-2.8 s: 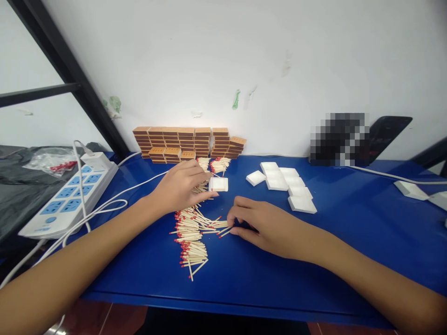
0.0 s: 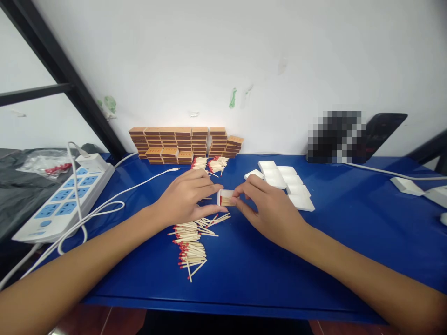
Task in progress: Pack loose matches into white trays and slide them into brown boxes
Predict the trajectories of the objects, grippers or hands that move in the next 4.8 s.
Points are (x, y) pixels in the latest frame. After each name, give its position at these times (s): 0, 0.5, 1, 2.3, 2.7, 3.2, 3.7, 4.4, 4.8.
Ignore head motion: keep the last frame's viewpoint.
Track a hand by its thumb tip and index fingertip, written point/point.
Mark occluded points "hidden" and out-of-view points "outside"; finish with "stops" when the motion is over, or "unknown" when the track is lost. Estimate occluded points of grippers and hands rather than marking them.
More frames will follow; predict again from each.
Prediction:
white matchbox tray: (228, 198) (220, 187) (220, 187) (226, 194) (226, 193) (220, 187) (221, 187) (221, 188) (229, 197)
small bunch of red-tipped matches: (219, 220) (219, 220) (218, 220) (227, 196) (226, 195) hidden hidden hidden hidden
small bunch of red-tipped matches: hidden hidden hidden (220, 218) (220, 218) (220, 218) (219, 219) (225, 203) (230, 198)
left hand: (228, 213)/(226, 191) (217, 199)/(216, 181) (219, 200)/(216, 182) (223, 206)/(222, 185) (224, 207)/(222, 186) (219, 199)/(217, 181) (219, 199)/(217, 181) (219, 202)/(217, 183) (230, 212)/(227, 190)
right hand: (236, 197)/(235, 198) (230, 219)/(229, 221) (227, 221)/(225, 220) (240, 193)/(239, 195) (239, 194)/(235, 194) (228, 219)/(229, 221) (229, 217)/(231, 220) (235, 200)/(235, 204) (240, 192)/(238, 193)

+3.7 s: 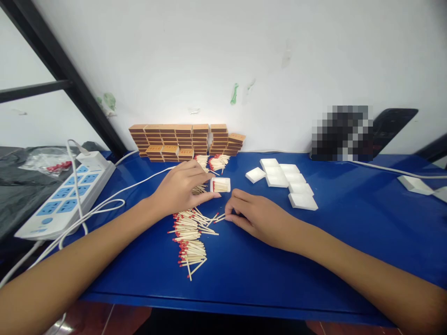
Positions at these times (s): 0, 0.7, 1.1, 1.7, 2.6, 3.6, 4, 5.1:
white matchbox tray: (221, 185) (221, 186) (229, 195) (222, 184) (221, 184) (220, 184) (220, 184) (229, 192)
small bunch of red-tipped matches: (219, 218) (225, 201) (230, 196) hidden hidden hidden hidden hidden
small bunch of red-tipped matches: hidden hidden hidden (210, 224) (221, 231) (220, 271) (222, 235) (230, 191)
left hand: (219, 197)/(217, 179) (219, 200)/(218, 181) (231, 211)/(227, 188) (221, 197)/(218, 178) (220, 197)/(216, 178) (220, 198)/(218, 179) (220, 197)/(218, 178) (227, 208)/(227, 186)
right hand: (229, 215)/(231, 219) (236, 199)/(236, 202) (240, 190)/(238, 191) (220, 224)/(219, 224) (227, 229)/(230, 232) (229, 258)/(226, 266) (230, 225)/(231, 231) (241, 185)/(243, 188)

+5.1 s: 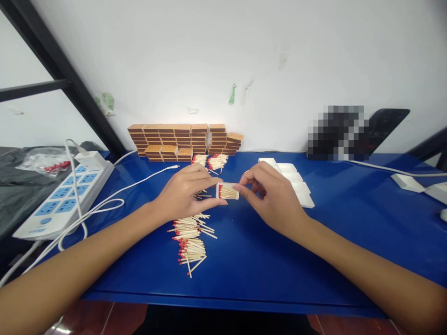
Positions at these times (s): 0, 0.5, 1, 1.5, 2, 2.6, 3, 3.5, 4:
white matchbox tray: (228, 191) (227, 188) (220, 181) (221, 182) (221, 183) (220, 183) (220, 183) (225, 191) (223, 190)
small bunch of red-tipped matches: (208, 232) (208, 232) (208, 232) (206, 231) (204, 231) (208, 230) (208, 231) (226, 191) (223, 191)
left hand: (226, 206)/(226, 184) (225, 201)/(225, 179) (218, 193)/(216, 177) (219, 195)/(217, 177) (219, 195)/(217, 177) (218, 195)/(217, 178) (218, 195)/(217, 179) (221, 203)/(221, 185) (221, 200)/(219, 185)
right hand: (240, 184)/(242, 186) (232, 195)/(229, 181) (218, 227)/(222, 227) (214, 234)/(216, 235) (213, 232)/(216, 233) (215, 232)/(216, 232) (216, 230)/(221, 232) (236, 187)/(236, 190) (229, 198)/(228, 198)

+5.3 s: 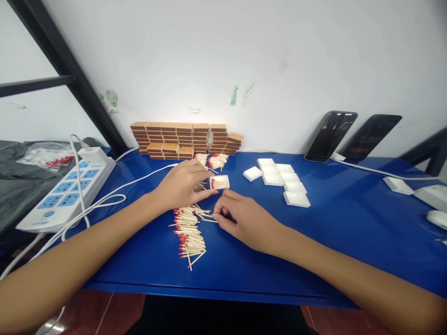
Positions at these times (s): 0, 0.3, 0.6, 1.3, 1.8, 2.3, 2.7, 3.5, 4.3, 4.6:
white matchbox tray: (219, 182) (219, 183) (219, 182) (225, 191) (219, 183) (220, 183) (219, 183) (222, 186) (220, 184) (218, 179)
small bunch of red-tipped matches: (209, 219) (207, 222) (207, 223) (225, 190) hidden hidden hidden hidden hidden hidden
small bunch of red-tipped matches: hidden hidden hidden (203, 211) (203, 211) (203, 212) (201, 213) (223, 185) hidden hidden
left hand: (218, 192)/(216, 178) (217, 193)/(215, 179) (218, 193)/(215, 179) (223, 202)/(222, 187) (217, 191)/(215, 179) (217, 191)/(215, 180) (217, 190)/(214, 181) (221, 197)/(218, 182) (219, 194)/(217, 180) (214, 187)/(211, 176)
right hand: (220, 217)/(219, 220) (223, 223)/(222, 226) (217, 223)/(218, 224) (232, 187)/(231, 189) (214, 214)/(213, 210) (213, 213)/(216, 214) (209, 212)/(212, 213) (233, 184)/(233, 185) (229, 187)/(228, 190) (205, 214)/(207, 211)

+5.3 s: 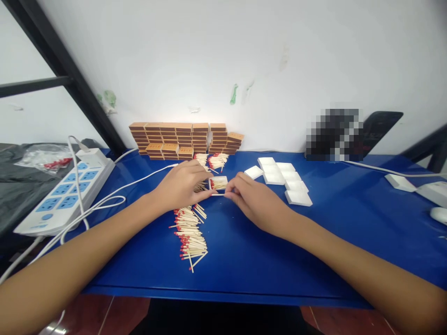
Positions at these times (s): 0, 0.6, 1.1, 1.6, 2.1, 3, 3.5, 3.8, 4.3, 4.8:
small bunch of red-tipped matches: hidden (200, 212) (200, 212) (203, 211) (214, 202) (218, 186) hidden hidden hidden hidden
small bunch of red-tipped matches: hidden hidden hidden hidden (203, 208) (203, 208) (203, 208) (202, 208) (207, 214) (223, 186)
left hand: (217, 193)/(214, 180) (221, 200)/(219, 186) (214, 188)/(212, 178) (214, 189)/(210, 178) (215, 190)/(212, 178) (218, 193)/(215, 181) (211, 185)/(211, 175) (213, 186)/(211, 175) (216, 189)/(212, 175) (222, 198)/(219, 183)
right hand: (228, 192)/(229, 196) (233, 185)/(231, 188) (206, 215)/(208, 213) (213, 213)/(212, 211) (223, 200)/(225, 202) (223, 192)/(223, 193) (209, 211)/(201, 209) (210, 213)/(208, 214) (213, 211)/(216, 214) (231, 183)/(232, 186)

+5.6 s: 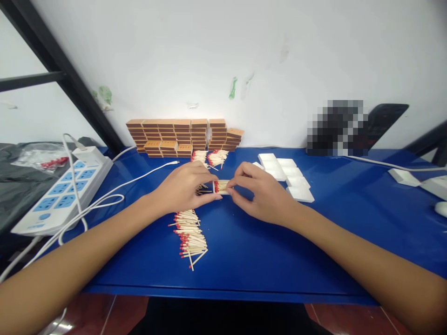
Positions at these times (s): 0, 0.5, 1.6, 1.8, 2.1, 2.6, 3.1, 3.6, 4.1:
white matchbox tray: (222, 187) (223, 195) (222, 196) (222, 197) (219, 189) (220, 186) stops
red-tipped match: (198, 258) (198, 258) (198, 258) (198, 258) (198, 258) (198, 258) (198, 256) (187, 265) (193, 265)
left hand: (223, 199)/(220, 184) (223, 210)/(217, 193) (223, 208)/(216, 195) (224, 208)/(216, 195) (218, 196)/(213, 188) (220, 196)/(212, 186) stops
right hand: (233, 190)/(228, 192) (236, 197)/(230, 200) (230, 194)/(230, 197) (229, 196)/(228, 199) (219, 211)/(217, 211) (198, 274)/(194, 263) (201, 261)/(201, 260) (203, 254)/(206, 258) (205, 258)/(211, 259)

